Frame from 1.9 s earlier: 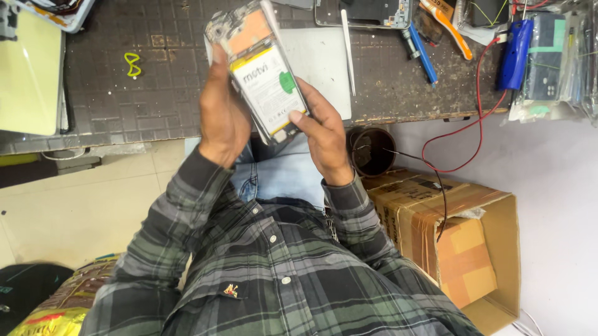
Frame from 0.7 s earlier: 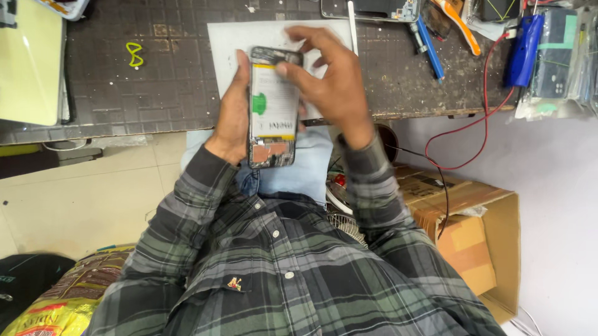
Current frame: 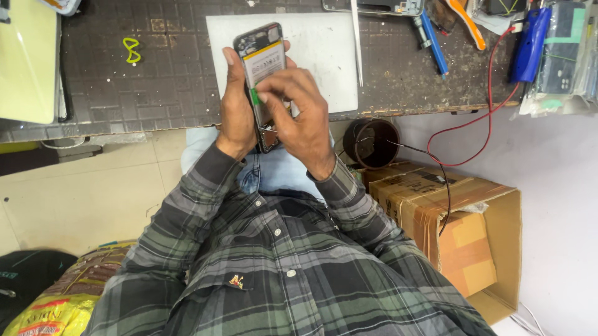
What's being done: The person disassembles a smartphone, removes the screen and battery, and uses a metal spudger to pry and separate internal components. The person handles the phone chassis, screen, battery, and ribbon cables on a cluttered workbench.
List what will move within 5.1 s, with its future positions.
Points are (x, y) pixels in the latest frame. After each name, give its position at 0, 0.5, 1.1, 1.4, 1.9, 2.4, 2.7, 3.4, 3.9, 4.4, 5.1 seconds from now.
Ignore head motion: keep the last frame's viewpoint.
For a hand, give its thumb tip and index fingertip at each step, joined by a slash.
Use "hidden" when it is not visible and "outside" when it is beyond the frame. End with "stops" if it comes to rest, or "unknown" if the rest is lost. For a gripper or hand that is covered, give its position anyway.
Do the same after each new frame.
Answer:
right hand: (262, 98)/(260, 82) (262, 104)/(262, 85) (265, 104)/(268, 102) (263, 108)/(264, 101) (261, 108)/(262, 103) (259, 110)/(262, 102) (260, 110)/(260, 103) (259, 94)/(262, 86) (263, 99)/(266, 91) (260, 98)/(262, 90) (260, 113)/(266, 91)

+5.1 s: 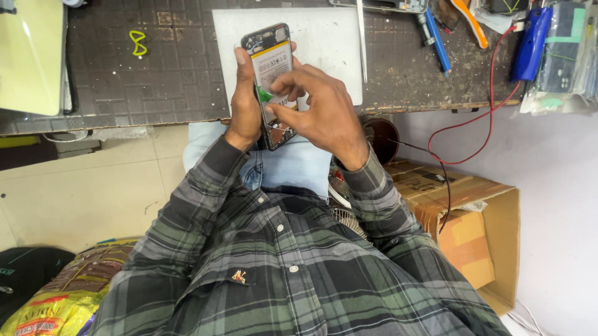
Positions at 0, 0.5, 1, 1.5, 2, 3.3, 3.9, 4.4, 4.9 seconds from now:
smartphone chassis: (273, 86) (280, 89) (279, 87) (270, 90) (272, 96) (277, 98) stops
white and yellow phone battery: (275, 79) (281, 81) (281, 81) (271, 85) (273, 91) (278, 94) stops
green battery pull tab: (264, 95) (269, 97) (340, 54) (363, 53) hidden (379, 61) (346, 59) (349, 39) (349, 39)
metal tweezers: (363, 39) (363, 39) (363, 39) (363, 39) (368, 35) (402, 65) (389, 86) (389, 75) (408, 86)
left hand: (237, 57)/(295, 49) (245, 65)/(297, 50) (238, 50)/(303, 49) (224, 51)/(295, 50) (228, 56)/(299, 58) (236, 57)/(305, 65) stops
right hand: (272, 109)/(278, 88) (273, 103)/(274, 102) (338, 66)/(338, 56) (370, 61)/(371, 50) (365, 42)/(376, 43) (378, 63)/(377, 62) (353, 67)/(351, 63) (353, 61)/(361, 59) (360, 80)/(360, 71)

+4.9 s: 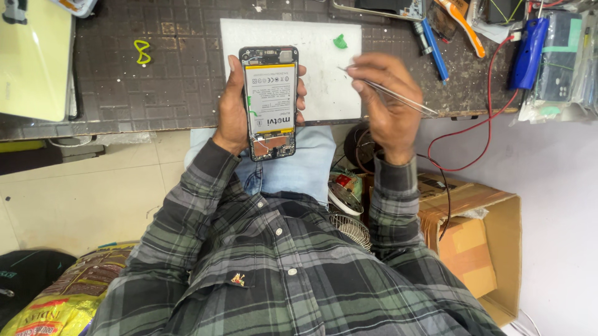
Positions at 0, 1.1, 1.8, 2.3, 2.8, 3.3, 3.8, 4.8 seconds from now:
smartphone chassis: (271, 103) (277, 109) (277, 108) (279, 106) (276, 105) (276, 100) (272, 99) (256, 87)
white and yellow phone battery: (271, 99) (277, 106) (278, 106) (279, 103) (277, 103) (280, 115) (222, 106) (165, 78)
metal tweezers: (388, 91) (337, 77) (356, 78) (344, 84) (349, 56) (331, 65) (334, 55) (334, 87)
left hand: (227, 63)/(300, 71) (247, 74)/(302, 81) (251, 67)/(306, 77) (249, 63)/(306, 79) (245, 63)/(304, 80) (246, 54)/(295, 71) (248, 45)/(287, 61) (210, 30)/(285, 49)
right hand: (353, 84)/(353, 75) (311, 83)/(310, 78) (320, 79)/(316, 75) (319, 87)/(316, 79) (324, 72)/(316, 73) (321, 69)/(310, 72) (319, 53)/(303, 54) (327, 94)/(334, 80)

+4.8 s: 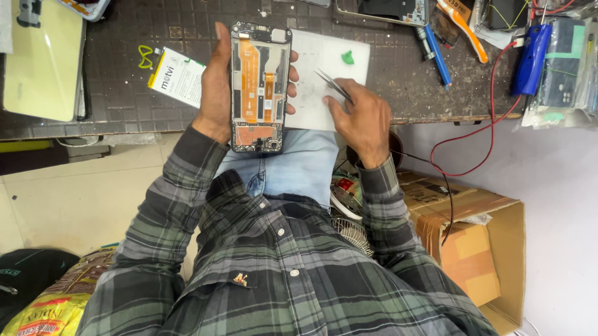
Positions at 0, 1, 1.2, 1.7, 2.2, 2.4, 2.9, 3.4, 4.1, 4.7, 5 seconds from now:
smartphone chassis: (260, 88) (300, 64) (277, 62) (259, 82) (268, 90) (255, 83) (257, 80) (255, 74) (278, 60) (275, 66) (276, 74)
phone screen panel with ribbon cable: hidden hidden hidden hidden hidden hidden hidden hidden hidden (259, 66) (234, 70)
metal tweezers: (336, 88) (382, 52) (338, 100) (307, 104) (273, 108) (298, 119) (293, 138) (269, 127) (326, 97) (321, 104) hidden
left hand: (215, 31)/(289, 50) (180, 28)/(265, 28) (172, 57)/(233, 9) (176, 44)/(249, 20) (197, 37)/(271, 32) (179, 32)/(253, 24) (179, 32)/(256, 24) (184, 25)/(253, 16) (272, 78)/(257, 7) (254, 77)/(248, 10) (241, 71)/(240, 14)
right hand: (329, 96)/(336, 82) (360, 61)/(349, 73) (340, 81)/(326, 86) (309, 101)/(307, 87) (273, 91)/(271, 80) (291, 114)/(289, 110) (274, 149)/(289, 116) (263, 137)/(268, 104) (301, 112)/(301, 96) (303, 107)/(303, 89) (291, 112)/(313, 68)

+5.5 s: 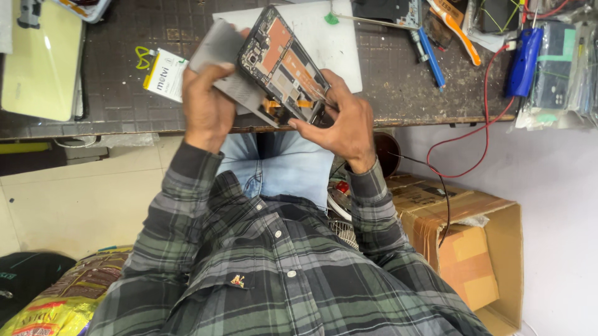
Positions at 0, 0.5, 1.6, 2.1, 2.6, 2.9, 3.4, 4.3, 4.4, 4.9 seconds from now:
smartphone chassis: (287, 67) (308, 55) (289, 74) (290, 62) (259, 85) (266, 104) (279, 105) (285, 115) stops
phone screen panel with ribbon cable: (234, 73) (138, 63) (139, 78) stops
metal tweezers: hidden hidden (334, 81) (327, 95) (318, 108) (313, 117) (304, 116) (273, 106) (272, 105) (278, 113)
left hand: (221, 67)/(223, 29) (114, 59)/(80, 22) (105, 70)/(69, 52) (222, 114)/(192, 88) (259, 88)/(247, 67) (261, 87)/(261, 78) (269, 108)/(265, 78) (275, 118)/(273, 86) (275, 118)/(273, 86) (265, 103)/(274, 100)
right hand: (294, 121)/(322, 67) (315, 107)/(346, 55) (314, 106)/(327, 48) (306, 108)/(333, 57) (298, 121)/(309, 91) (299, 120)/(301, 101) (293, 113)/(294, 102) (281, 107)/(280, 96) (279, 107)/(280, 96) (277, 124)/(277, 107)

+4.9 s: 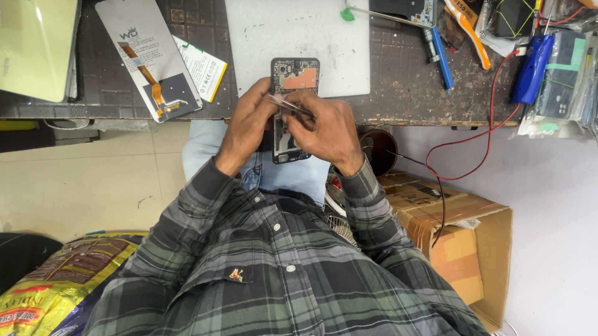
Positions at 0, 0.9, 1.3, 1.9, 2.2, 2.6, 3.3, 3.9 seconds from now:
metal tweezers: (291, 106) (308, 111) (304, 105) (304, 106) (304, 107) (303, 107) (349, 130) (403, 114)
left hand: (278, 95)/(287, 92) (283, 101)/(286, 82) (282, 101)/(287, 81) stops
right hand: (288, 118)/(289, 101) (307, 112)/(312, 108) (302, 106)/(309, 103) (299, 110)/(307, 102) (300, 111)/(307, 102) (300, 111)/(307, 105) (350, 117)/(359, 101) (369, 113)/(368, 105)

